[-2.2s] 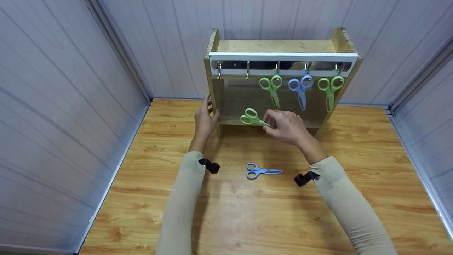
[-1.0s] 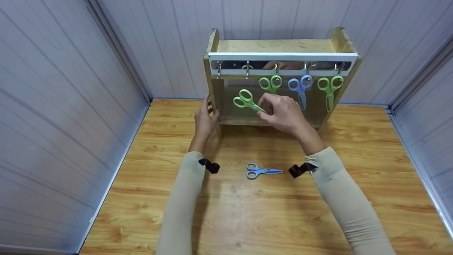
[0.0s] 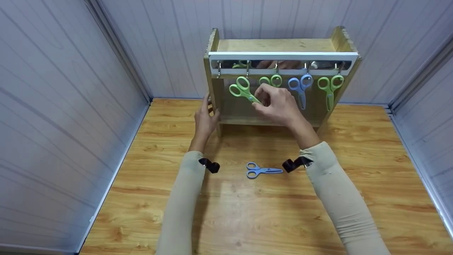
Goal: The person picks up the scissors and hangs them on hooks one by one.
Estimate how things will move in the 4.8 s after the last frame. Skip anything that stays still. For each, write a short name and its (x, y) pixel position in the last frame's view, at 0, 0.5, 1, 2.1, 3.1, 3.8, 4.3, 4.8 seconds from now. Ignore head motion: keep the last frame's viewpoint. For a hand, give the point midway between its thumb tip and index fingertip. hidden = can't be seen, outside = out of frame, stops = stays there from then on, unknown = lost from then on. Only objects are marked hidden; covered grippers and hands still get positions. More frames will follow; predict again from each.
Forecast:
right hand: (253, 101) (254, 99) (254, 101) (255, 110) (250, 111) (251, 109) (254, 112) (258, 118)

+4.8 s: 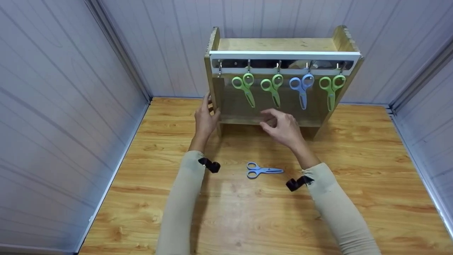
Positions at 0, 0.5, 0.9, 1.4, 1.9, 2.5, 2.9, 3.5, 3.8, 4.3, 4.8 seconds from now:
right hand: (259, 118) (261, 124) (263, 129) (266, 135) (266, 142) (266, 153) (266, 159) (266, 165) (266, 167) stops

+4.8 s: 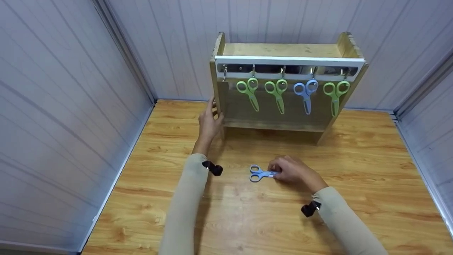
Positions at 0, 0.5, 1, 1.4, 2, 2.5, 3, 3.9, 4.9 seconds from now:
blue scissors: (265, 174) (264, 172) (265, 173) (265, 173) (263, 165) (261, 157) (260, 150) (256, 136) (248, 121)
right hand: (269, 174) (270, 174) (271, 174) (271, 175) (268, 169) (267, 160) (266, 153) (262, 140) (254, 126)

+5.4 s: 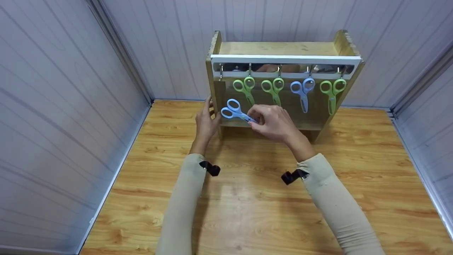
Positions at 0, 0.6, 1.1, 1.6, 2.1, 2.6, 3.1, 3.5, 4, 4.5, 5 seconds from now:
blue scissors: (240, 115) (232, 109) (227, 104) (226, 99) (225, 96) (227, 96) (226, 96) (226, 95) (224, 95) (222, 95) (220, 92)
right hand: (247, 119) (239, 114) (235, 110) (232, 105) (232, 102) (233, 102) (234, 106) (235, 110) (234, 113) (230, 114) (226, 112)

